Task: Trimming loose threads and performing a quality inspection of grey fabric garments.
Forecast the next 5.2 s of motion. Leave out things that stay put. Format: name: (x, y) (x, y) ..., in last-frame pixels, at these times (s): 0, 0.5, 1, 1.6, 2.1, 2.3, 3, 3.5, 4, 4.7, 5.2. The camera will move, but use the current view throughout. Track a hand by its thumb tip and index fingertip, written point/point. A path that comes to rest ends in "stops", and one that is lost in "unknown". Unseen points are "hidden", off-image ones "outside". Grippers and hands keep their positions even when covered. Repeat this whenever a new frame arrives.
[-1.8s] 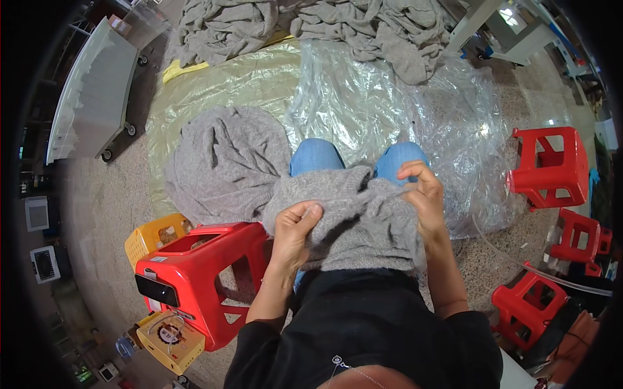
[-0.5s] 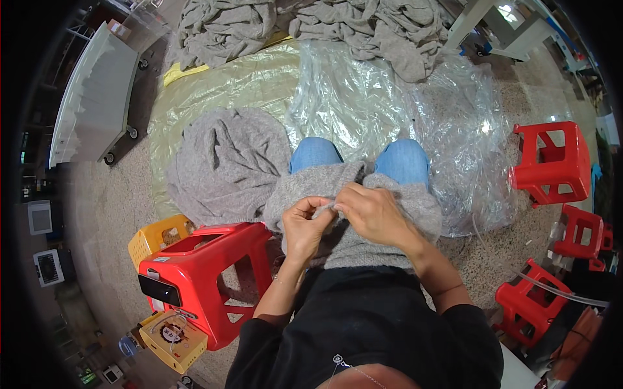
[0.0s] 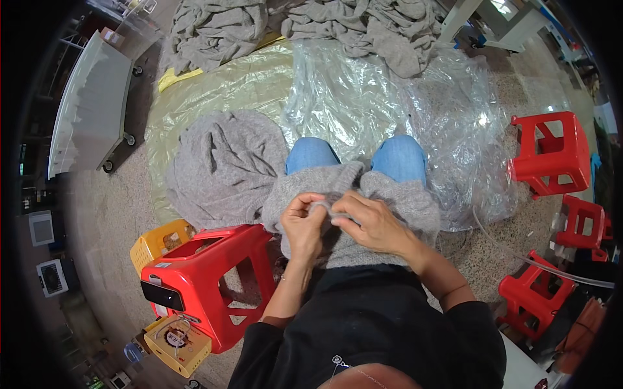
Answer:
grey knit garment: (350, 216) (354, 215) (347, 215) (347, 215) (347, 216) (347, 214) (347, 214) (346, 214) (347, 214) (355, 217) (370, 216)
left hand: (319, 204)/(320, 197) (307, 204)/(310, 203) (327, 206)/(330, 207) (335, 214)/(332, 209) (330, 222)/(330, 218) (329, 224)/(329, 221) (325, 222)/(327, 215) (328, 221)/(323, 215) (333, 221)/(329, 216) (312, 223)/(324, 214) (363, 197)/(369, 194)
right hand: (344, 217)/(345, 209) (403, 204)/(393, 187) (362, 223)/(346, 208) (360, 220)/(348, 210) (356, 231)/(347, 219) (347, 233)/(347, 221) (353, 221)/(348, 213) (348, 228)/(346, 215) (351, 220)/(349, 214) (457, 199)/(448, 177) (456, 197)/(449, 178)

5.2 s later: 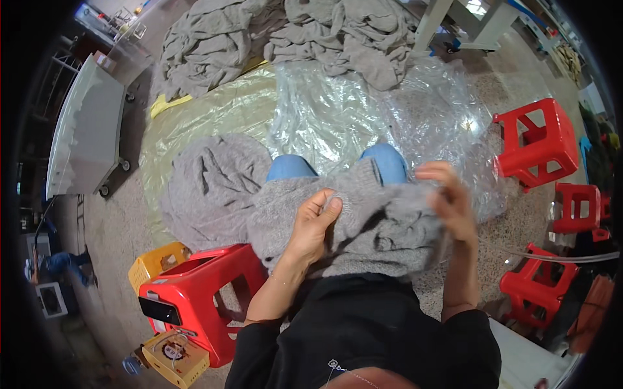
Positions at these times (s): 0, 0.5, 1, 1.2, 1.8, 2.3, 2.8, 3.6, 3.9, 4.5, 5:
grey knit garment: (349, 220) (333, 225) (334, 223) (335, 223) (333, 222) (343, 221) (333, 220) (330, 221) (329, 218) (330, 223) (331, 224)
left hand: (340, 202)/(345, 200) (321, 210)/(324, 205) (329, 212)/(327, 200) (331, 206)/(325, 197) (310, 204)/(307, 200) (293, 209)/(294, 200) (318, 210)/(318, 204) (316, 220)/(316, 215) (315, 224)/(314, 219) (295, 209)/(297, 204) (317, 218)/(315, 211)
right hand: (430, 192)/(422, 175) (334, 187)/(335, 192) (332, 191)/(335, 194) (331, 193)/(335, 195) (322, 212)/(325, 208) (397, 193)/(390, 181) (352, 218)/(337, 211) (347, 223)/(332, 215) (335, 228)/(334, 217) (373, 190)/(359, 174) (320, 198)/(324, 197)

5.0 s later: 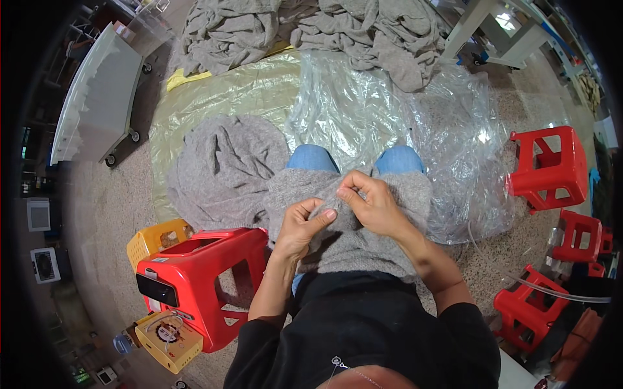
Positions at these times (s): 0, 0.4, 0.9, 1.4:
left hand: (335, 214)/(333, 207) (333, 210)/(329, 202) (323, 206)/(318, 198) (316, 206)/(315, 201)
right hand: (341, 194)/(345, 194) (341, 206)/(345, 197) (338, 210)/(340, 204) (374, 211)/(370, 196)

